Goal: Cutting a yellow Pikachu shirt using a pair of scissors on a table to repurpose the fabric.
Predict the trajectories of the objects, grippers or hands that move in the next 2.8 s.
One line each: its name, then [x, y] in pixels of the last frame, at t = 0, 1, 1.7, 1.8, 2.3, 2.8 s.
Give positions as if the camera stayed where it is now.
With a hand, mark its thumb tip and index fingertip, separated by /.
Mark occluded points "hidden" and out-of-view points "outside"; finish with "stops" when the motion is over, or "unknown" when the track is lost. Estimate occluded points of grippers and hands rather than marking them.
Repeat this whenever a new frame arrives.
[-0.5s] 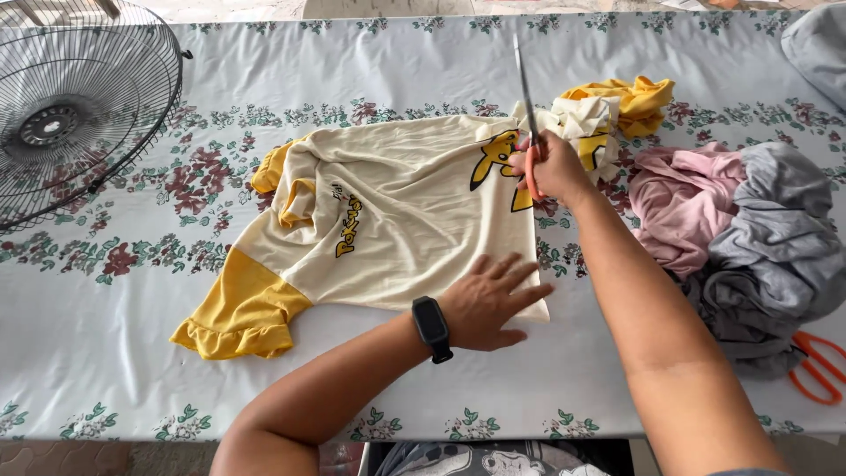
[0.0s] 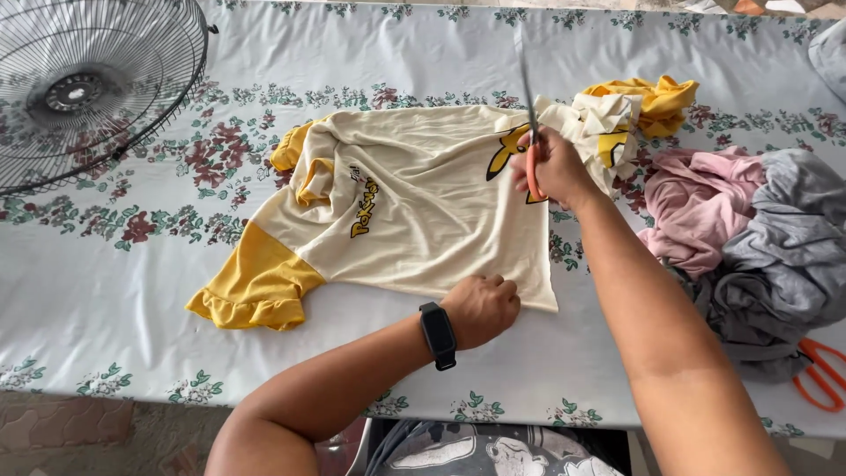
orange-handled scissors: [533, 130] [537, 188] [536, 173] [537, 172] [542, 165] [550, 151]
left hand: [505, 301]/[500, 310] [516, 307]/[515, 302] [522, 261]/[515, 280] [531, 268]/[519, 274] [499, 244]/[513, 252] [495, 230]/[517, 236]
right hand: [515, 159]/[521, 142] [519, 212]/[531, 199] [516, 197]/[530, 191] [518, 198]/[530, 190] [519, 193]/[536, 180] [523, 178]/[538, 165]

